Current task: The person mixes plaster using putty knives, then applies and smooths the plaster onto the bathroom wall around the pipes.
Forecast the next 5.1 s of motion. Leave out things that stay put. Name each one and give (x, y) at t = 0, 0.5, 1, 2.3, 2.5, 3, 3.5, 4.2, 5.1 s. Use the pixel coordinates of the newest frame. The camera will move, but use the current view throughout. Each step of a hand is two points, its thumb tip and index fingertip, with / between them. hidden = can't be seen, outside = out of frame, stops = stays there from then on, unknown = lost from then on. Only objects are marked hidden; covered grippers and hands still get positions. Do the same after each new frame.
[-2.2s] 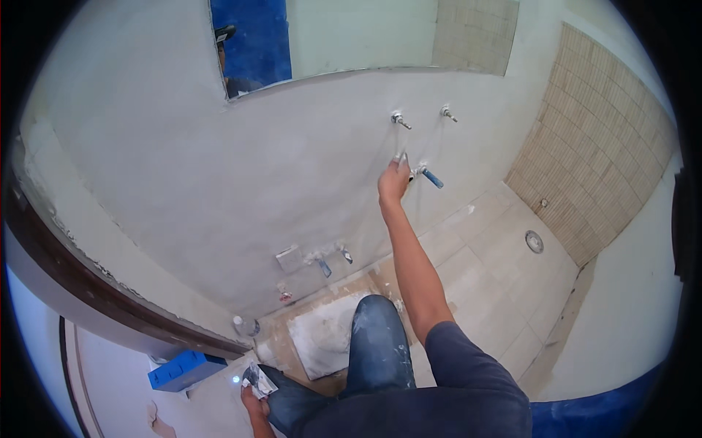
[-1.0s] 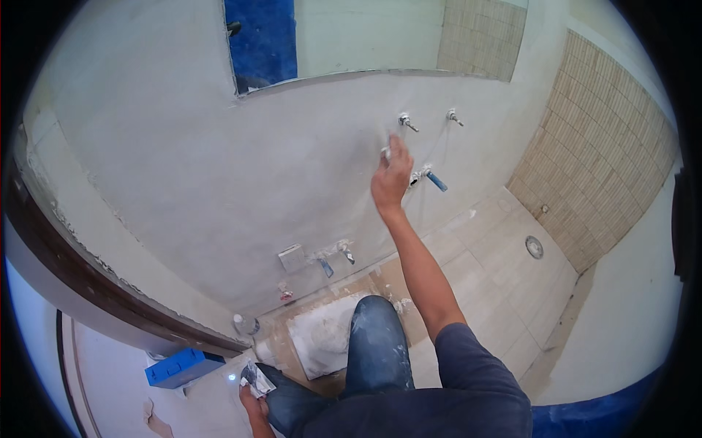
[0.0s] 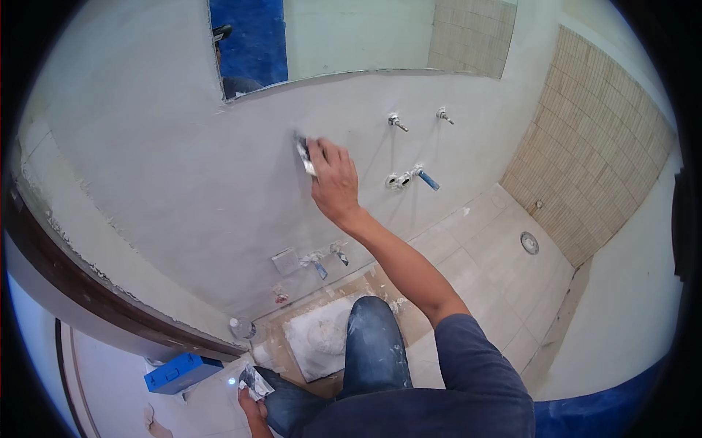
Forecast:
plaster-smeared metal putty knife: (306, 157) (368, 165) (320, 293) (315, 343) (329, 312) (395, 166) (342, 174) (380, 143) (329, 164)
plaster-smeared metal putty knife: (256, 382) (256, 380) (272, 329) (283, 332) (251, 342) (256, 378) stops
left hand: (244, 383)/(246, 378) (245, 382)/(246, 375) (264, 336)/(265, 325) (264, 327)/(269, 317) (238, 339)/(241, 326) (245, 378)/(247, 371) stops
right hand: (323, 163)/(319, 136) (366, 179)/(371, 154) (315, 305)/(305, 287) (344, 340)/(313, 351) (343, 312)/(324, 307) (396, 173)/(396, 160) (342, 192)/(348, 164) (374, 156)/(386, 137) (333, 178)/(339, 152)

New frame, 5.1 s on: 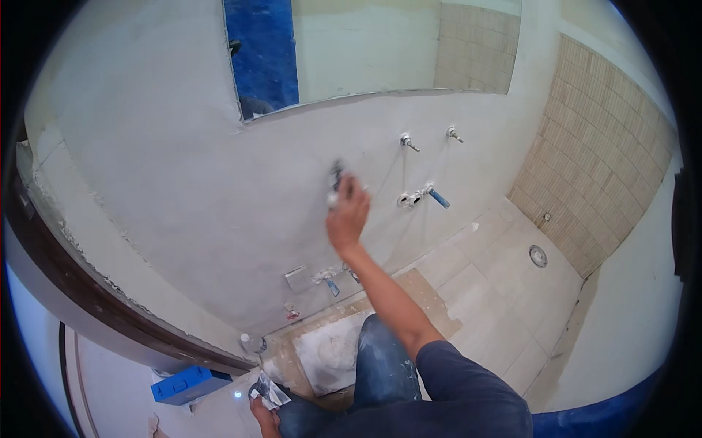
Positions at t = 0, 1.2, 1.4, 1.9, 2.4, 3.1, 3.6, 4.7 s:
plaster-smeared metal putty knife: (336, 184) (377, 192) (396, 157) (386, 165) (319, 232) (349, 217) (393, 170) (394, 206)
right hand: (340, 198)/(345, 172) (383, 204)/(383, 179) (396, 174)/(401, 148) (388, 184)/(390, 156) (332, 241)/(322, 217) (362, 227)/(359, 201) (396, 182)/(399, 159) (389, 204)/(400, 201)

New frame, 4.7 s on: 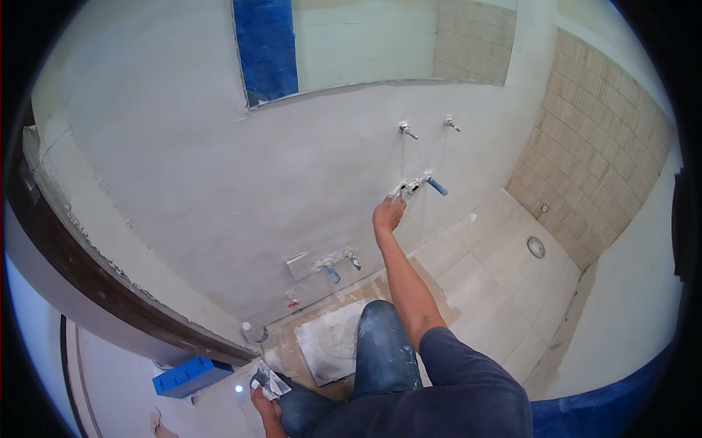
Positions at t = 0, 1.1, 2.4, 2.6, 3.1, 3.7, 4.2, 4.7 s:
plaster-smeared metal putty knife: (395, 194) (392, 193) (395, 208) (357, 202) (382, 211) (371, 223) (349, 231) (323, 247)
right hand: (390, 192)/(401, 189) (385, 195)/(396, 189) (385, 208)/(388, 208) (345, 204)/(360, 197) (368, 214)/(379, 210) (382, 211)/(375, 214) (345, 231)/(353, 221) (324, 244)/(334, 236)

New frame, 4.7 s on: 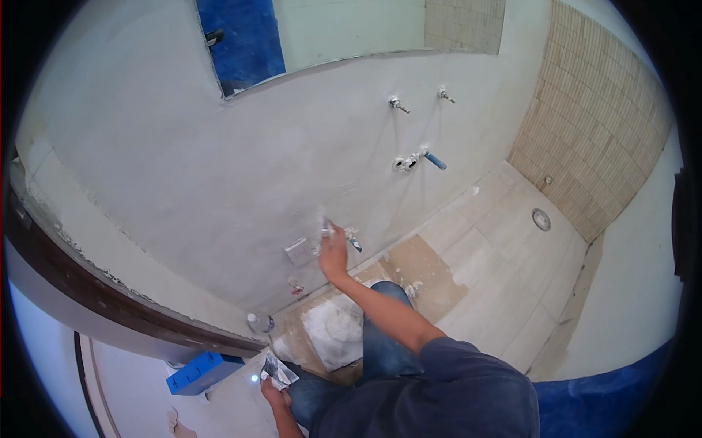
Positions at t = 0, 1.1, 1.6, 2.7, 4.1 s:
plaster-smeared metal putty knife: (327, 228) (318, 321) (326, 320) (398, 233) (406, 228)
plaster-smeared metal putty knife: (279, 371) (288, 311) (300, 322) (146, 305) (111, 273)
left hand: (267, 373)/(267, 366) (277, 319)/(279, 310) (286, 312)/(292, 305) (130, 284)/(141, 280) (92, 275)/(88, 264)
right hand: (327, 225)/(339, 216) (334, 327)/(308, 322) (351, 320)/(323, 331) (398, 240)/(394, 230) (409, 231)/(402, 227)

